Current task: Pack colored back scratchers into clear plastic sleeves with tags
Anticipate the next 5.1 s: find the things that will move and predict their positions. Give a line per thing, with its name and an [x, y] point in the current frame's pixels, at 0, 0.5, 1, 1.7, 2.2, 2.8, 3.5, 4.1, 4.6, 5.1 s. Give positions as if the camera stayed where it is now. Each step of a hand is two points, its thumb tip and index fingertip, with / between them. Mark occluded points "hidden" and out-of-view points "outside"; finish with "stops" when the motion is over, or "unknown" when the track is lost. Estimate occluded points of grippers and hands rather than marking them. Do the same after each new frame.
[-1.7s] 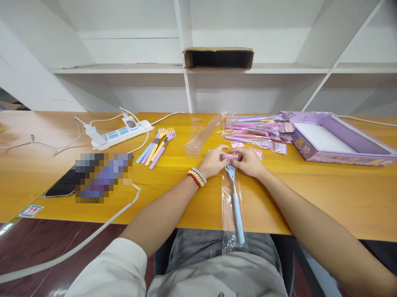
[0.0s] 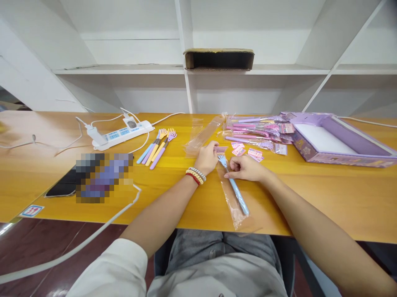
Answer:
blue back scratcher in clear sleeve with pink tag: [233, 184] [233, 173] [233, 172] [235, 164] [235, 152] [216, 142] [220, 139] [230, 140] [238, 139] [267, 121]
left hand: [214, 151]/[220, 145] [218, 153]/[226, 148] [218, 157]/[216, 152] [225, 152]/[220, 158] [244, 172]/[240, 164] [226, 150]/[224, 149] [229, 149]/[227, 151] [235, 166]/[233, 157] [234, 164]/[234, 153] [229, 156]/[228, 153]
right hand: [227, 177]/[237, 172] [231, 158]/[234, 164] [229, 164]/[240, 169] [233, 163]/[239, 166] [231, 153]/[236, 158] [229, 170]/[227, 162] [230, 160]/[239, 162] [231, 170]/[232, 166] [232, 166]/[231, 168] [245, 126]/[250, 129]

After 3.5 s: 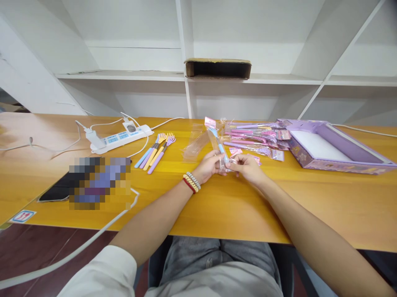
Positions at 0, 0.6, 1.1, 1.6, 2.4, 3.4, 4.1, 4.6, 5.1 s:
blue back scratcher in clear sleeve with pink tag: [218, 145] [228, 146] [235, 146] [264, 128] [255, 124] [255, 128] stops
clear plastic sleeve: [195, 141] [195, 141] [195, 141] [195, 141] [195, 141] [195, 141] [195, 141] [194, 138] [194, 125]
left hand: [227, 155]/[225, 156] [232, 172]/[231, 162] [232, 170]/[232, 159] [227, 162]/[226, 158] [230, 175]/[233, 171] [231, 177]/[232, 173] [204, 152]/[204, 148] [192, 152]/[188, 150] [186, 143]/[186, 142]
right hand: [228, 166]/[236, 167] [229, 176]/[230, 171] [229, 172]/[228, 173] [243, 132]/[248, 135] [235, 126]/[243, 126] [222, 133]/[232, 125] [250, 154]/[248, 152] [253, 154]/[252, 154] [253, 155]/[252, 155]

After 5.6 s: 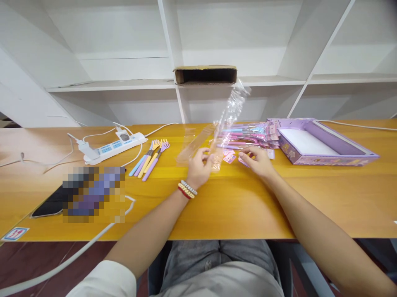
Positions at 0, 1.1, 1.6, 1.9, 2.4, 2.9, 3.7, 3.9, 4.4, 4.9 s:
clear plastic sleeve: [228, 122] [211, 136] [211, 133] [209, 133] [207, 138] [207, 140] [213, 141] [216, 146] [217, 149] [217, 154]
left hand: [213, 156]/[210, 151] [220, 166]/[222, 155] [219, 164]/[220, 153] [218, 162]/[219, 153] [221, 164]/[222, 155] [221, 165]/[224, 157] [222, 162]/[204, 144] [225, 165]/[224, 154] [225, 164]/[221, 160] [227, 168]/[215, 152]
right hand: [240, 155]/[239, 155] [230, 176]/[227, 170] [232, 176]/[230, 170] [229, 171]/[230, 167] [229, 167]/[228, 166] [228, 166]/[227, 166] [228, 164]/[233, 168] [227, 164]/[230, 169] [226, 167]/[232, 176] [226, 168]/[232, 178]

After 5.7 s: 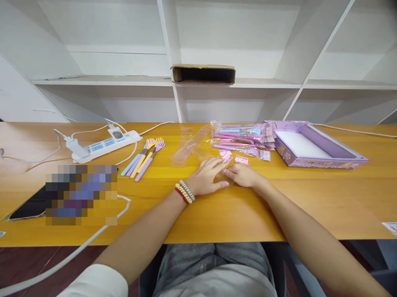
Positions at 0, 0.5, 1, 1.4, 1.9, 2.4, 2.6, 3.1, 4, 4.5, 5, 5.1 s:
clear plastic sleeve: [209, 158] [207, 159] [203, 156] [202, 152] [203, 153] stops
purple back scratcher: [150, 161] [150, 161] [150, 161] [150, 161] [150, 161] [150, 161] [150, 161] [151, 160] [200, 165] [214, 171] [220, 164] [219, 163]
left hand: [228, 184]/[230, 163] [214, 183]/[227, 165] [208, 173]/[221, 163] [207, 175]/[220, 164] [206, 172]/[217, 161] [206, 170]/[215, 159] [187, 152]/[189, 147] [156, 157]/[151, 156] [205, 155]/[204, 160] [219, 163]/[218, 167] [210, 154]/[209, 155] [205, 150]/[204, 151]
right hand: [222, 171]/[231, 181] [222, 175]/[236, 182] [222, 175]/[233, 182] [224, 173]/[233, 177] [243, 157]/[242, 149] [240, 157]/[240, 150] [238, 159]/[237, 155] [238, 159]/[237, 158] [246, 158]/[239, 156] [225, 168]/[233, 176] [224, 170]/[230, 176] [225, 169]/[230, 174]

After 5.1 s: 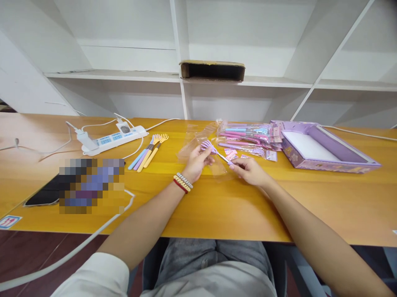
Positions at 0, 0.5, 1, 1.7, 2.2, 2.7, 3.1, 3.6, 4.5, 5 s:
clear plastic sleeve: [211, 153] [211, 153] [211, 153] [211, 153] [211, 154] [210, 153] [209, 154] [211, 153] [214, 145] [208, 148]
purple back scratcher: [226, 161] [228, 163] [229, 164] [238, 158] [236, 163] [234, 162] [233, 163] [235, 161] stops
left hand: [212, 148]/[210, 148] [210, 151]/[210, 155] [208, 151]/[210, 152] [217, 163]/[212, 159] [225, 178]/[224, 167] [228, 177]/[223, 173] [227, 177]/[223, 174] [226, 173]/[222, 173] [224, 159]/[217, 167] [225, 163]/[230, 154]
right hand: [231, 167]/[235, 173] [234, 166]/[240, 174] [231, 168]/[241, 174] [235, 162]/[242, 167] [231, 171]/[238, 172] [231, 177]/[236, 173] [230, 174]/[236, 173] [234, 176]/[238, 171] [231, 164]/[232, 161] [233, 171]/[231, 165]

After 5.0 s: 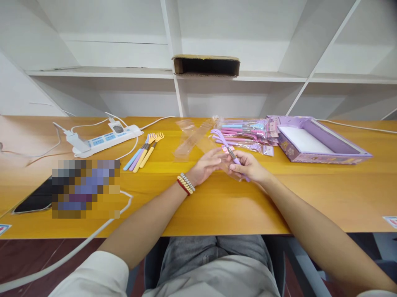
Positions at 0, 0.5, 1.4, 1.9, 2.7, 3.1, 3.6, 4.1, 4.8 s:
clear plastic sleeve: [205, 145] [200, 146] [195, 144] [195, 142] [187, 141] [187, 141] [184, 141] [185, 141] [189, 145]
purple back scratcher: [232, 154] [229, 162] [232, 162] [230, 164] [239, 155] [240, 155] [237, 158] [231, 159] [223, 160]
left hand: [222, 160]/[227, 151] [227, 177]/[230, 165] [227, 168]/[228, 158] [228, 168]/[225, 159] [207, 149]/[206, 142] [204, 147]/[203, 140] [207, 152]/[205, 142] [212, 159]/[211, 146] [220, 164]/[219, 153]
right hand: [231, 167]/[229, 161] [227, 170]/[227, 167] [232, 166]/[230, 165] [231, 167]/[228, 163] [234, 160]/[244, 161] [238, 162]/[251, 163] [237, 164]/[249, 166] [234, 166]/[237, 165] [228, 167]/[229, 164]

